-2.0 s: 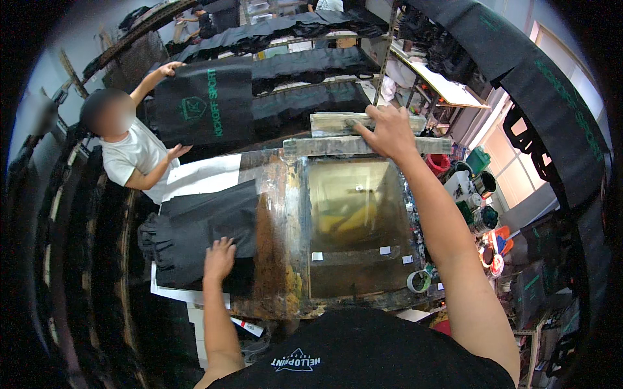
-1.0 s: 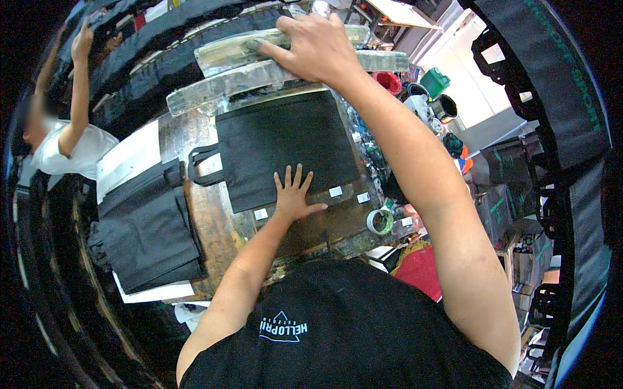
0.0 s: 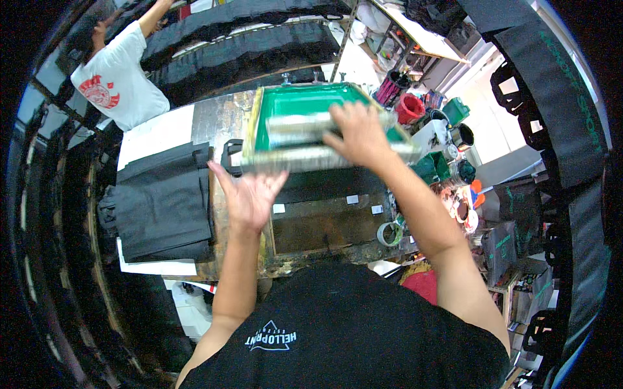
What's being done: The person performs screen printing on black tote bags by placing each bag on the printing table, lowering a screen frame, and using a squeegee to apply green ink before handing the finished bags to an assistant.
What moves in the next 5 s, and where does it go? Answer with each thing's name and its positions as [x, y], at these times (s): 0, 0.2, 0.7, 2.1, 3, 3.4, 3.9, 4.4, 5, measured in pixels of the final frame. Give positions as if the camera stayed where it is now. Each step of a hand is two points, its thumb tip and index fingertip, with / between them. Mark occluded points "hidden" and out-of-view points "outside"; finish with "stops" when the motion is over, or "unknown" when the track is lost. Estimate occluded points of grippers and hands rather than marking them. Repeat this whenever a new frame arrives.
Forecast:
wooden screen printing frame with green ink: [316, 124] [322, 141] [316, 146] [317, 151] [318, 143] stops
wooden squeegee: [326, 124] [323, 168] [332, 161] [306, 106] [305, 101] [304, 105] [306, 115] [311, 154] [316, 196]
left hand: [220, 162]/[258, 150] [246, 201]/[268, 197] [250, 206]/[269, 208] [254, 221]/[259, 227] [301, 150]/[285, 146] [297, 112]/[281, 102] [291, 123]/[281, 116] [293, 164]/[284, 155] [297, 208]/[289, 197]
right hand: [326, 137]/[334, 111] [337, 170]/[325, 157] [345, 168]/[336, 146] [314, 102]/[305, 95] [312, 103]/[304, 95] [326, 107]/[321, 98] [331, 116]/[324, 110] [337, 154]/[331, 150] [342, 195]/[335, 187]

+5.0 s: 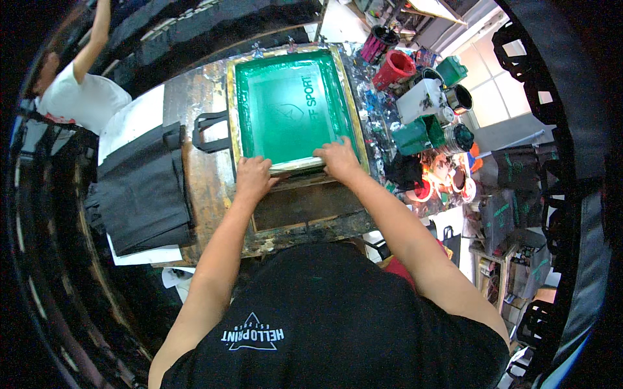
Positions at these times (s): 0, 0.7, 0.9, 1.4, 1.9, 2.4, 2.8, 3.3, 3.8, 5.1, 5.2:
wooden screen printing frame with green ink: [294, 109] [294, 109] [294, 109] [293, 111] [290, 82] [297, 50] [288, 42] [289, 49] [291, 53] stops
wooden squeegee: [296, 165] [296, 166] [301, 167] [305, 161] [293, 89] [284, 18] [280, 6] [281, 19] [284, 26] [282, 21] [282, 21]
black tote bag: hidden hidden hidden hidden [278, 154] [296, 120] [275, 115] [182, 173] [80, 107] stops
left hand: [276, 180]/[266, 170] [280, 186]/[255, 156] [261, 200]/[236, 177] [261, 194]/[241, 172] [232, 128]/[208, 113] [256, 171]/[234, 162] [217, 136]/[209, 131] [107, 202]/[99, 207] unknown
right hand: [325, 163]/[317, 155] [310, 171]/[301, 158] [309, 174]/[300, 161] [313, 168]/[304, 152] [292, 95]/[306, 71] [278, 19]/[303, 7] [276, 7]/outside [275, 22]/[300, 10] [284, 26]/[304, 12] [286, 22]/[303, 3] [295, 18]/outside

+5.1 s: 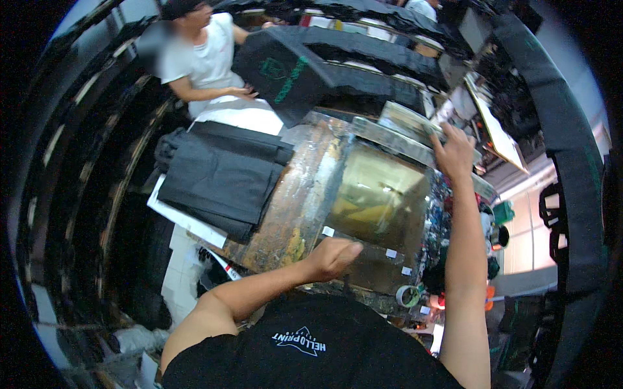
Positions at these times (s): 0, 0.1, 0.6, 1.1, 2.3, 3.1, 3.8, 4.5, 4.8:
wooden screen printing frame with green ink: [414, 151] [411, 151] [412, 145] [418, 150] [416, 149] [422, 149] [414, 156] [383, 194] [384, 194]
wooden squeegee: [424, 130] [424, 130] [428, 128] [428, 132] [427, 130] [428, 129] [424, 135] [382, 212] [375, 232]
black tote bag: [219, 181] [219, 181] [219, 181] [223, 173] [348, 192] [381, 202] [382, 202] hidden hidden
left hand: [353, 252]/[343, 259] [307, 252]/[302, 254] [247, 209]/[233, 192] [239, 205]/[232, 193] [368, 242]/[364, 218] [368, 264]/[374, 235] [391, 246]/[383, 217] [314, 218]/[326, 232] [315, 221]/[324, 234]
right hand: [429, 134]/[441, 126] [434, 134]/[446, 125] [434, 133]/[447, 124] [428, 131]/[441, 131] [429, 129]/[443, 124] [427, 116]/[441, 128] [422, 133]/[437, 130] [392, 224]/[394, 205] [385, 242]/[386, 224]

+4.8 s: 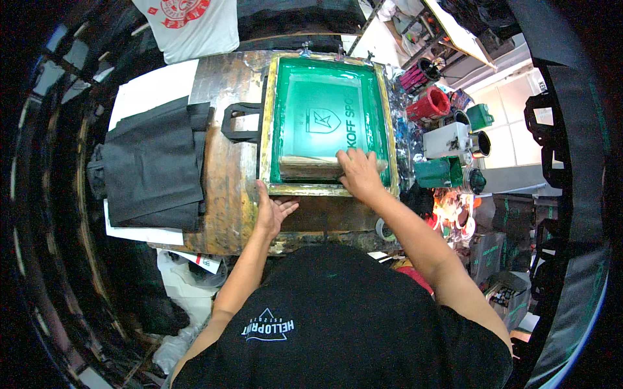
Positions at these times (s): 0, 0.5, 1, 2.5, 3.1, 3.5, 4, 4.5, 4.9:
wooden squeegee: [329, 169] [326, 114] [323, 70] [324, 80] [324, 134] [324, 176] [322, 178] [324, 183] [339, 149]
left hand: [256, 182]/[276, 185] [256, 185]/[283, 189] [252, 185]/[277, 197] [314, 85]/[298, 76] [313, 142]/[297, 131] [308, 186]/[297, 173] [288, 197]/[264, 164] [273, 200]/[258, 177] [281, 177]/[257, 151]
right hand: [344, 176]/[339, 157] [340, 113]/[334, 104] [337, 69]/[330, 59] [348, 85]/[344, 82] [351, 138]/[347, 134] [352, 180]/[348, 174] [348, 190]/[343, 172] [346, 196]/[336, 179] [360, 161]/[362, 140]

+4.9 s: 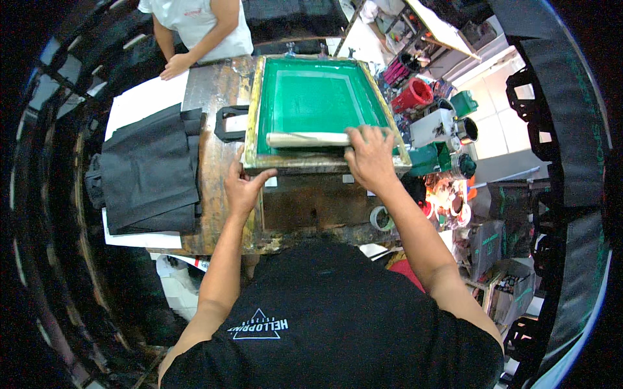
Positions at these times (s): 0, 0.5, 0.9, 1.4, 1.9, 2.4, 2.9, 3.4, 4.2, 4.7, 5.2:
wooden screen printing frame with green ink: [319, 109] [326, 70] [328, 57] [330, 61] [326, 60] [329, 51] [326, 51] [330, 50] [347, 53] [331, 52] [340, 55]
wooden squeegee: [326, 141] [329, 41] [331, 25] [353, 29] [334, 32] [337, 27] [346, 24] [339, 24] [351, 23] [332, 25] [343, 35]
black tote bag: [302, 172] [302, 172] [313, 125] [313, 127] [272, 128] [188, 122] [188, 122] hidden hidden hidden hidden
black tote bag: [149, 172] [149, 172] [149, 172] [149, 172] [149, 172] [149, 172] [150, 179] [164, 163] [281, 127] [312, 130] [313, 131]
left hand: [273, 173]/[249, 149] [257, 150]/[226, 134] [260, 169]/[240, 147] [258, 165]/[247, 154] [195, 127]/[188, 110] [182, 195]/[163, 186] [185, 194]/[170, 186] [202, 175]/[200, 172] [316, 187]/[306, 153] [342, 199]/[336, 161] [342, 212]/[334, 176]
right hand: [348, 151]/[348, 131] [340, 43]/[365, 39] [346, 24]/[368, 23] [343, 28]/[366, 25] [348, 31]/[372, 34] [357, 29]/[372, 23] [367, 21]/[379, 19] [364, 23]/[379, 23] [341, 15]/[372, 30] [345, 12]/[367, 20] [347, 19]/[373, 28]

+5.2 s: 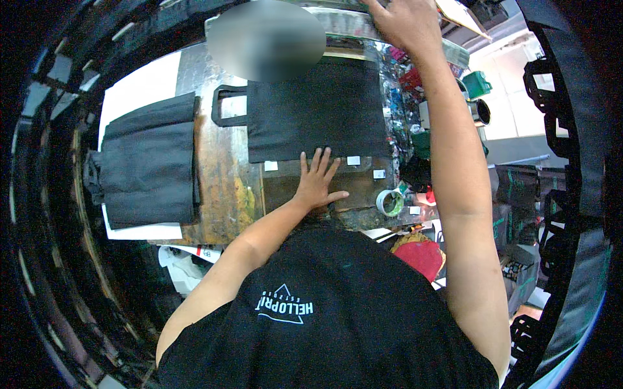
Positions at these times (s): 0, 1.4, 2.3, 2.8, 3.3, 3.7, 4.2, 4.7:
wooden screen printing frame with green ink: [343, 27] [316, 97] stops
wooden squeegee: [346, 5] [327, 121] [313, 73] [307, 44] [307, 48] [308, 46] [309, 73] [316, 132]
left hand: [347, 195]/[338, 157] [231, 164]/[257, 159] [230, 170]/[256, 170] [234, 169]/[259, 182] [281, 76]/[264, 69] [302, 50]/[280, 45] [300, 79]/[280, 72] [303, 142]/[287, 131]
right hand: outside [351, 134]/[350, 107] [332, 79]/[328, 59] [325, 48]/[318, 31] [329, 47]/[322, 37] [334, 57]/[332, 46] [337, 80]/[334, 71] [345, 140]/[341, 129]

